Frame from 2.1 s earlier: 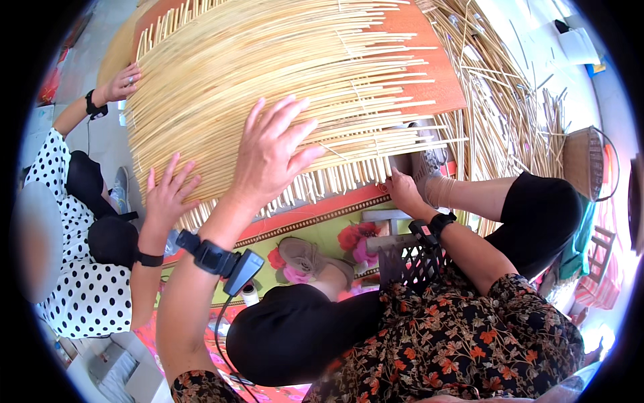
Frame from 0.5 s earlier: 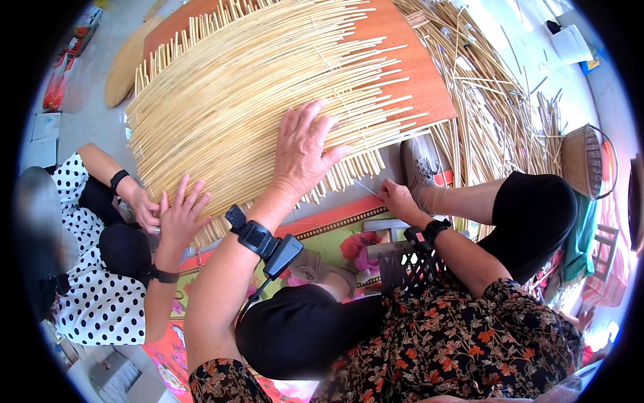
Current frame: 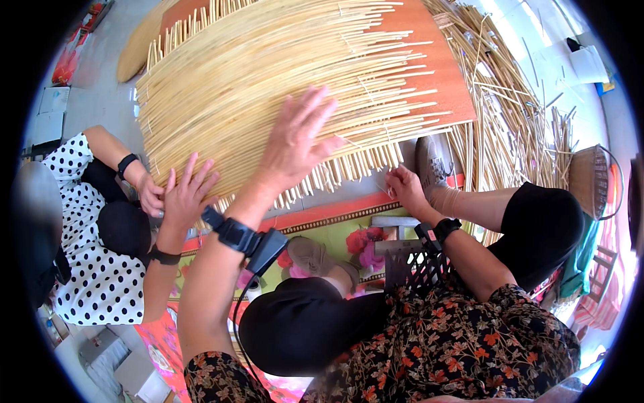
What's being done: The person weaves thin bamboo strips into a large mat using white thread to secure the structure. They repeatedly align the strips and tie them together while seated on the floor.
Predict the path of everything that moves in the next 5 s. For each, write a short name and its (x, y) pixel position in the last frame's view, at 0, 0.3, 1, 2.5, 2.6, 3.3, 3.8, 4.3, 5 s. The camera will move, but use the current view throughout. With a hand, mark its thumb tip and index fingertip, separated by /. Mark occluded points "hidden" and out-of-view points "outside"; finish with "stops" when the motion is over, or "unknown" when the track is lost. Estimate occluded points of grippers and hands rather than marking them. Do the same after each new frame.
needle with white thread: (387, 185) (347, 188) hidden hidden hidden hidden hidden (319, 195) (246, 130)
left hand: (338, 146)/(331, 102) (276, 164)/(264, 125) (287, 165)/(270, 125) unknown
right hand: (385, 179)/(386, 182) (349, 189)/(348, 193) (356, 199)/(350, 195) (342, 208)/(340, 203) (347, 210)/(345, 204) (352, 211)/(346, 205) (334, 205)/(321, 193) (334, 203)/(340, 194) (242, 122)/(250, 118)

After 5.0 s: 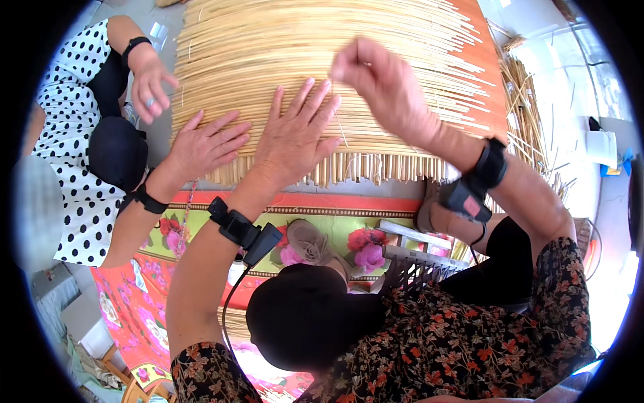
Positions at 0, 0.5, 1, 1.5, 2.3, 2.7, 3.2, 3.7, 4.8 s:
needle with white thread: (333, 89) (392, 30) (411, 54) (500, 83) (407, 62) (414, 101) (412, 135) (408, 138) (415, 225)
left hand: (338, 140)/(336, 98) (329, 144)/(328, 103) (333, 135)/(332, 134) (399, 137)/(397, 138) (348, 151)/(344, 138) (344, 146)/(348, 146) (339, 157)/(340, 162) (339, 156)/(338, 160) (390, 162)/(409, 134)
right hand: (335, 78)/(342, 79) outside (425, 30)/(413, 40) (524, 84)/(509, 87) (477, 41)/(457, 53) (432, 87)/(428, 97) (435, 147)/(437, 144) (430, 148)/(429, 142) (449, 294)/(449, 286)

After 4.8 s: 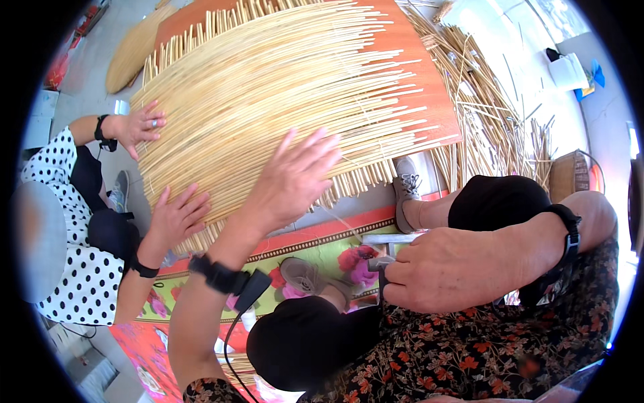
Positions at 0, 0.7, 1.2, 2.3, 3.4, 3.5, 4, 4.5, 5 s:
needle with white thread: (357, 237) hidden hidden hidden (270, 153) (256, 158) (239, 156) stops
left hand: (327, 182)/(335, 148) (344, 182)/(351, 143) (342, 156)/(347, 145) (349, 145)/(344, 143) (232, 152)/(234, 150) (218, 168)/(216, 162) (324, 168)/(326, 162) (332, 168)/(329, 165) (325, 168)/(320, 164)
right hand: (419, 296)/(416, 287) (404, 173)/(398, 165) (400, 171)/(393, 166) (407, 178)/(402, 174) (398, 129)/(395, 127) (399, 140)/(396, 135) (407, 171)/(403, 162) (404, 167)/(401, 159) (398, 165)/(398, 158)

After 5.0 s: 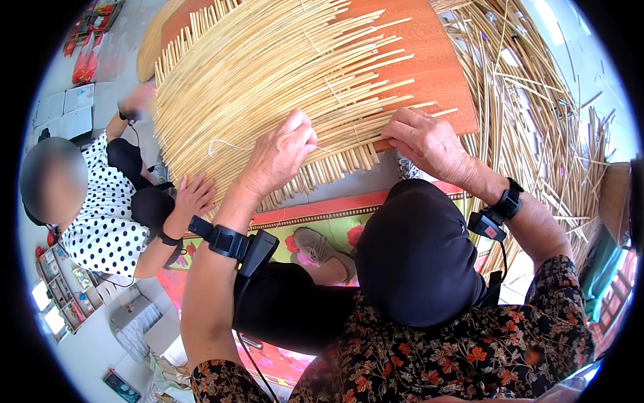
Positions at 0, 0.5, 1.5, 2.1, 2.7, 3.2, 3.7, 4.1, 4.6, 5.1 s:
large bamboo strip mat: (262, 91) (262, 91) (262, 91) (262, 91) (262, 91) (262, 91) (253, 90) (250, 89) (250, 86) (255, 97)
left hand: (313, 147)/(307, 143) (318, 145)/(312, 141) (310, 146)/(305, 144) (339, 134)/(336, 127) (336, 129)/(331, 122) (340, 136)/(332, 123) (334, 144)/(324, 100) (331, 133)/(319, 90) (327, 115)/(304, 75) (324, 134)/(305, 90)
right hand: (394, 146)/(393, 137) (386, 148)/(394, 138) (388, 148)/(387, 136) (393, 132)/(396, 129) (378, 112)/(371, 104) (380, 126)/(367, 103) (378, 161)/(354, 105) (355, 139)/(340, 85) (340, 112)/(335, 58) (340, 122)/(331, 69)

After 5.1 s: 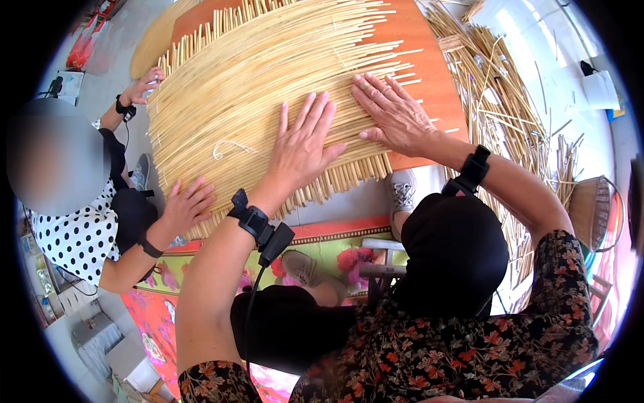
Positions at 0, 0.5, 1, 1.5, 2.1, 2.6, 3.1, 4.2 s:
needle with white thread: (229, 144) (232, 144) (264, 155) (240, 143) (235, 149) (234, 147) (232, 149) (239, 156)
left hand: (344, 146)/(330, 102) (287, 156)/(286, 137) (255, 127)/(255, 130) (287, 177)/(280, 177) (269, 183)/(266, 190) (268, 176)/(265, 181) (267, 176)/(264, 181) (260, 196)/(257, 193)

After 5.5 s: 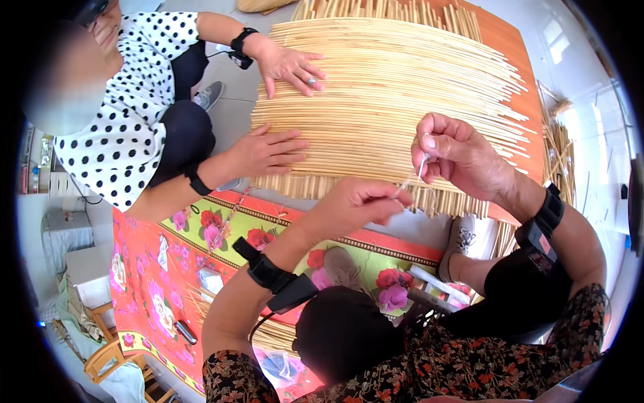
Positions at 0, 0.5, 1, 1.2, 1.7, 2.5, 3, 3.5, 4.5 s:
needle with white thread: (418, 173) (408, 146) (424, 131) (422, 131) (458, 130) (449, 106) (450, 98) (542, 144) (413, 185)
left hand: (397, 209)/(408, 204) (387, 148)/(397, 157) (403, 157)/(410, 168) (384, 149)/(396, 160) (371, 180)/(364, 137) (345, 235)/(348, 185) (344, 215)/(363, 161) (357, 212)/(357, 170) (360, 216)/(368, 213)
right hand: (422, 137)/(418, 145) (430, 148)/(422, 150) (463, 109)/(449, 109) (460, 118)/(456, 122) (490, 94)/(477, 109) (462, 36)/(464, 53) (437, 61)/(442, 73) (548, 140)/(534, 148) (424, 184)/(429, 186)

